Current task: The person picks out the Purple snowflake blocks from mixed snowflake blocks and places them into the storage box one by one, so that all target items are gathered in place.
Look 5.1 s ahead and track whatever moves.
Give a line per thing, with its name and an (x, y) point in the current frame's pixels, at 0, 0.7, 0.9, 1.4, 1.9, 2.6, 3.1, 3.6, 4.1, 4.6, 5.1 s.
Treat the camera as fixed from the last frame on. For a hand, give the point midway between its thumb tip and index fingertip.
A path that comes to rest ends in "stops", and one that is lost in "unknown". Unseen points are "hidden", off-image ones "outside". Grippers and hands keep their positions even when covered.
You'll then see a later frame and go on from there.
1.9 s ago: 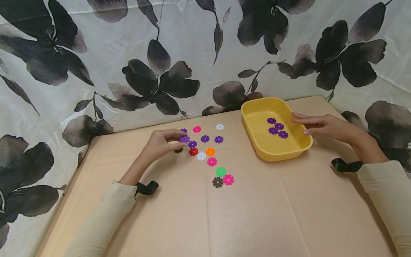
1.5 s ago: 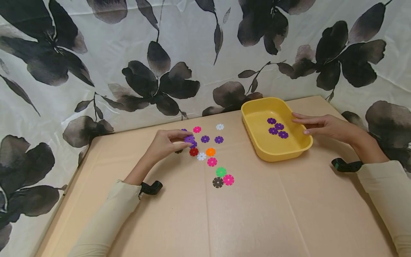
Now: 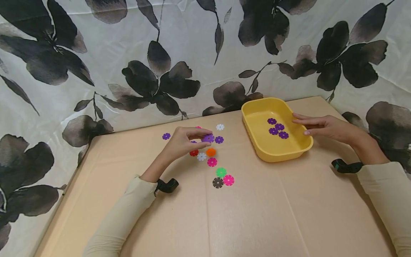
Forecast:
purple snowflake block: (209, 138) (214, 137) (217, 136) (226, 135) (235, 136) (248, 130) (254, 128) (256, 127) (258, 127) (263, 119) (263, 112)
left hand: (209, 139) (214, 138) (217, 138) (227, 137) (235, 137) (250, 132) (256, 129) (258, 128) (260, 128) (265, 120) (265, 114)

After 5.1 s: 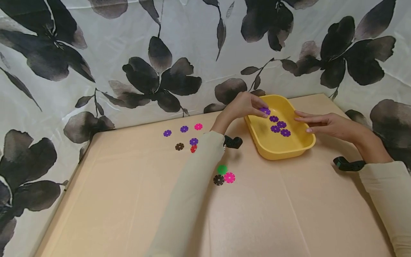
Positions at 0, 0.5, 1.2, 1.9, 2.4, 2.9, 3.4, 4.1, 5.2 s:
left hand: (267, 112) (266, 108) (268, 107) (269, 109) (269, 109) (264, 104) (236, 124) (171, 133) (166, 131)

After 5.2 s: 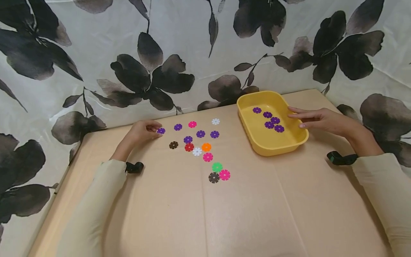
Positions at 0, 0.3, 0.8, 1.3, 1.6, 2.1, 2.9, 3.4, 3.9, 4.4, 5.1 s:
purple snowflake block: (161, 131) (161, 131) (157, 129) (165, 130) (172, 130) (181, 131) (191, 132) (197, 132) (203, 131) (210, 130) (224, 130)
left hand: (159, 130) (159, 132) (156, 131) (164, 131) (171, 130) (180, 131) (191, 131) (197, 132) (204, 132) (210, 132) (225, 131)

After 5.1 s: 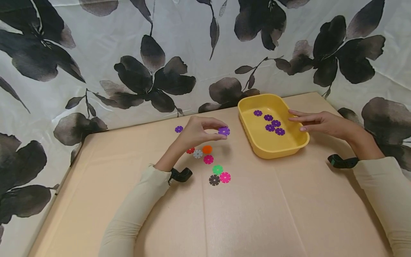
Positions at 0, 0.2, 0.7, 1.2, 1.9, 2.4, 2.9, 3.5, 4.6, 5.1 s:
purple snowflake block: (224, 131) (227, 131) (236, 130) (242, 132) (254, 127) (257, 123) (264, 126) (269, 121) (264, 113) (264, 116)
left hand: (225, 132) (228, 132) (238, 132) (244, 133) (256, 128) (260, 124) (266, 127) (272, 122) (266, 114) (266, 116)

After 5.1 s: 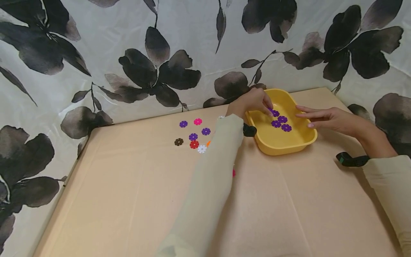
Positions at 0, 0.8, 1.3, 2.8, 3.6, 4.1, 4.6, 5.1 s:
purple snowflake block: (270, 112) (266, 120) stops
purple snowflake block: (183, 124) (183, 124) hidden (183, 124) (185, 122) (185, 121) (192, 120) (199, 120)
left hand: (273, 112) (268, 105) (230, 105) (183, 124) (185, 123) (187, 120) (194, 120) (202, 120)

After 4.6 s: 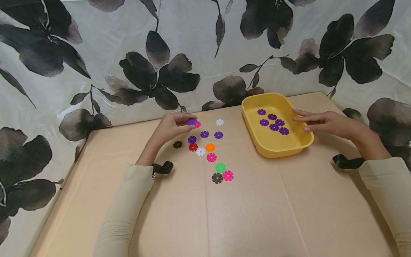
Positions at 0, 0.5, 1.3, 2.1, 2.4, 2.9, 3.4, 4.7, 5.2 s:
purple snowflake block: (191, 122) (198, 122) (212, 122) (219, 126) (226, 126) (239, 125) (254, 122) (268, 121) (270, 122)
left hand: (194, 122) (201, 122) (215, 122) (221, 126) (229, 127) (242, 127) (257, 124) (272, 122) (274, 124)

